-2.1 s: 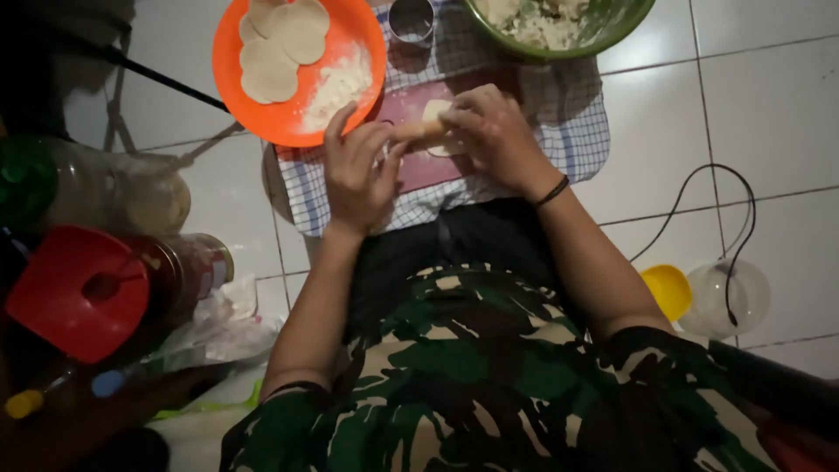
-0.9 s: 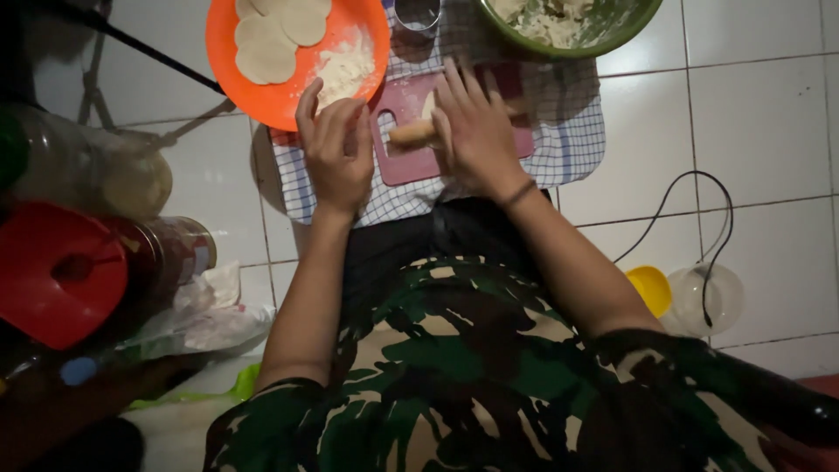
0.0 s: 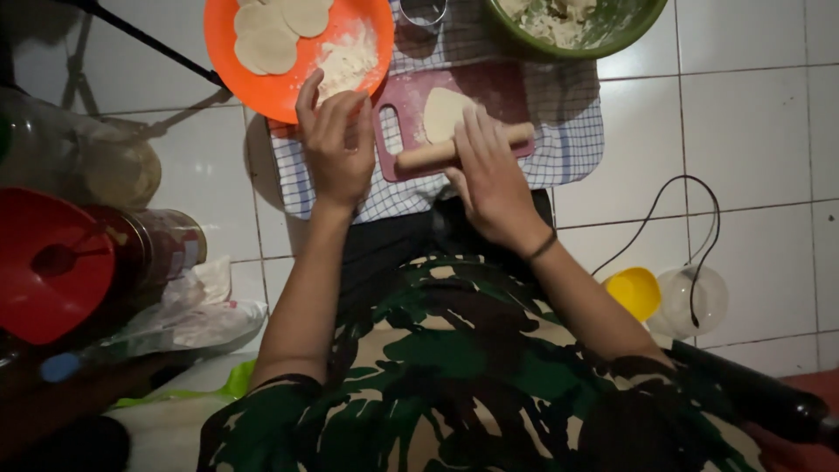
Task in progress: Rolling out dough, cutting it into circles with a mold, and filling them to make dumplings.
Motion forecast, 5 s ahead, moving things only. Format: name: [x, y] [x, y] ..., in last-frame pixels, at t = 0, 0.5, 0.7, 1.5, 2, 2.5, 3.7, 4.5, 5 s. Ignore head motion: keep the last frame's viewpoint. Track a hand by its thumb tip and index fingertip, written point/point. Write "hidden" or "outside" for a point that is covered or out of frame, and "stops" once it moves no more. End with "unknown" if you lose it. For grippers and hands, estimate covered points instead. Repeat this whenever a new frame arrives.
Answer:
wooden rolling pin: [463, 147] [465, 159] [503, 121] [541, 77] stops
round metal dough cutter: [422, 10] [422, 10] [422, 10] [422, 10] [459, 99] [461, 112] [460, 116] [457, 112] [457, 120]
left hand: [369, 108]/[367, 96] [369, 109]/[368, 97] [377, 106]/[376, 98] [436, 36]/[423, 18] [450, 126]/[445, 116] [450, 139]/[451, 112] [443, 104]/[441, 109] [440, 104]/[437, 119] [442, 150]/[431, 106]
right hand: [446, 172]/[457, 122] [476, 166]/[468, 144] [505, 125]/[500, 115] [514, 110]/[517, 91] [471, 140]/[500, 71] [475, 142]/[483, 90] [485, 108]/[484, 106] [481, 101]/[480, 99] [463, 127]/[466, 75]

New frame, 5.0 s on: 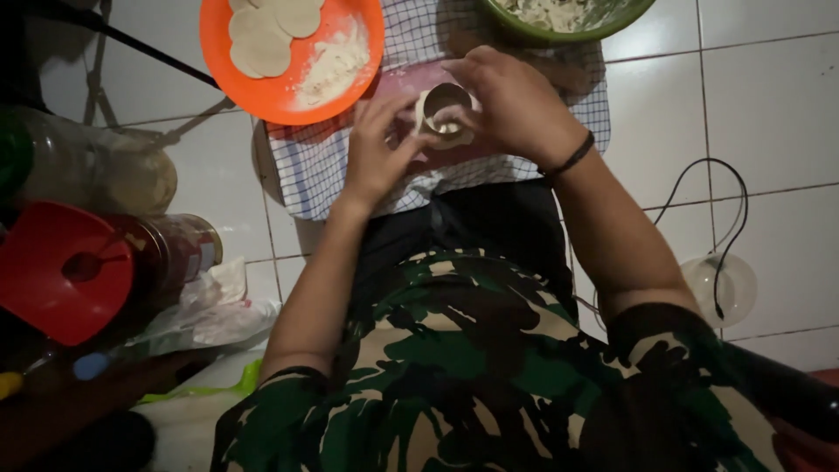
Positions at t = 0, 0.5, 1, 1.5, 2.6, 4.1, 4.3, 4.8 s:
round metal dough cutter: [447, 111] [437, 113] [440, 115] [443, 115] [410, 22] hidden hidden [400, 8]
small flattened piece of dough: [446, 127] [446, 127] [446, 127] [446, 127] [446, 127] [446, 127] [446, 127] [419, 102]
round dough wrapper: hidden hidden hidden hidden [434, 113] outside outside outside
left hand: [433, 143]/[418, 100] [419, 141]/[420, 83] [426, 146]/[424, 81] [425, 152]/[420, 87] [420, 127]/[416, 108] outside outside [407, 119]/[405, 65]
right hand: [450, 118]/[449, 66] [431, 159]/[438, 114] [462, 139]/[433, 120] [442, 140]/[426, 85] [401, 53]/[408, 27] outside outside [434, 130]/[439, 91]

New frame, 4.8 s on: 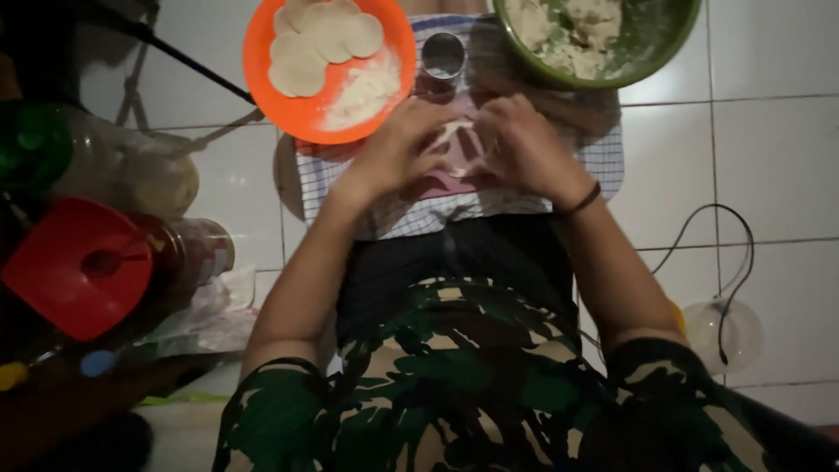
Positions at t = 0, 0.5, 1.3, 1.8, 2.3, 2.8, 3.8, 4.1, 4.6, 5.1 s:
small flattened piece of dough: [458, 146] [478, 146] [489, 124] [490, 119] [488, 117] [485, 120] [489, 115] [486, 115] [483, 113] [480, 119]
left hand: [453, 164]/[457, 116] [478, 162]/[480, 124] [490, 131]/[484, 112] [480, 129]/[494, 114] [498, 149]/[493, 115] [485, 132]/[480, 116] [487, 124]/[488, 109] [488, 126]/[483, 105] [494, 128]/[485, 112] [485, 128]/[479, 116]
right hand: [476, 175]/[484, 140] [490, 152]/[492, 146] [494, 133]/[496, 114] [483, 144]/[500, 107] [496, 126]/[496, 114] [495, 129]/[492, 119] [501, 124]/[497, 108] [501, 123]/[499, 109] [502, 131]/[493, 110] [495, 135]/[488, 111]

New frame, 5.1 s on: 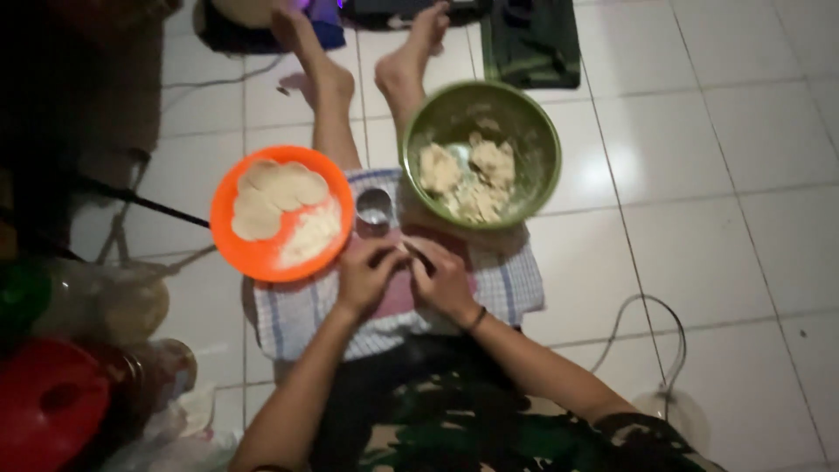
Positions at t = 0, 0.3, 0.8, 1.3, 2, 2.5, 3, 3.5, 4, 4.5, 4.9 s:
small flattened piece of dough: [402, 248] [404, 248] [404, 238] [405, 240] [397, 237] [407, 241] [407, 248] [410, 242] [411, 244] [414, 245] [421, 240]
left hand: [405, 255]/[399, 246] [409, 256]/[404, 251] [410, 248]/[406, 244] [413, 252]/[408, 232] [406, 246]/[401, 235] [401, 240]/[403, 241] [402, 247]/[399, 244] [414, 253]/[410, 230] [412, 258]/[412, 236] [414, 251]/[414, 245] [421, 244]/[427, 237]
right hand: [412, 261]/[403, 243] [415, 258]/[404, 242] [418, 252]/[410, 237] [417, 249]/[408, 236] [404, 252]/[404, 236] [407, 252]/[408, 236] [409, 253]/[406, 254] [413, 248]/[410, 236] [413, 252]/[414, 241] [413, 252]/[416, 249] [418, 250]/[426, 243]

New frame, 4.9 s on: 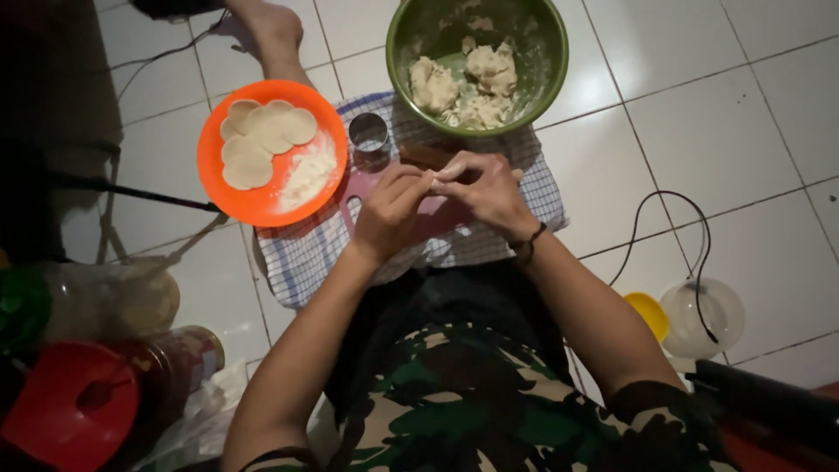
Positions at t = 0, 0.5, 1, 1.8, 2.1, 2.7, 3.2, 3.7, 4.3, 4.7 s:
crumbly lump of dough: [490, 68] [490, 68] [492, 56] [492, 44] [488, 47] [490, 49] [485, 61] [483, 53] [464, 43] [453, 45]
left hand: [434, 182]/[439, 173] [446, 104]/[439, 107] [465, 62]/[470, 60] [466, 80]/[470, 74] [463, 81]/[470, 75] [466, 81]/[471, 77] [467, 90]/[465, 89] [465, 93]/[468, 91] [437, 65]/[441, 60] [432, 57]/[446, 39]
right hand: [430, 190]/[437, 179] [494, 110]/[484, 109] [526, 50]/[522, 50] [504, 66]/[521, 67] [509, 62]/[519, 64] [514, 65]/[513, 62] [507, 77]/[512, 75] [496, 59]/[502, 53] [476, 67]/[485, 73] [453, 104]/[466, 100]

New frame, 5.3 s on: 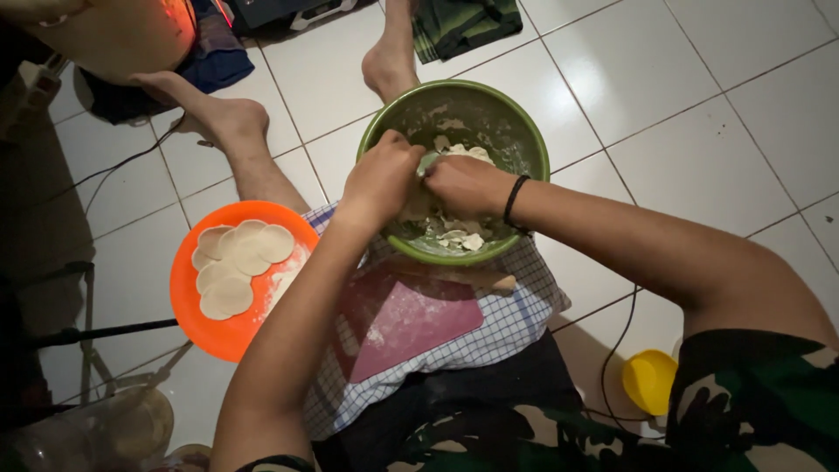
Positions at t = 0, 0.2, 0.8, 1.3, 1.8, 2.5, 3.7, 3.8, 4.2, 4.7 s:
crumbly lump of dough: [427, 160] [429, 152] [427, 144] [421, 154] [428, 145] [419, 135] [425, 144] [428, 145] [428, 142] [432, 140]
left hand: [407, 174]/[416, 158] [401, 169]/[414, 158] [410, 171]/[427, 144] [427, 168]/[430, 134] [426, 164]/[424, 130] [421, 145]/[414, 133] [414, 171]/[417, 151] [418, 161]/[420, 145] [415, 168]/[422, 144] [421, 163]/[427, 136]
right hand: [442, 201]/[442, 193] [444, 181]/[436, 172] [436, 147]/[426, 143] [427, 163]/[441, 182] [427, 144]/[421, 144] [451, 151]/[441, 138] [444, 159]/[448, 153] [453, 161]/[449, 153] [455, 148]/[457, 145] [442, 133]/[440, 132]

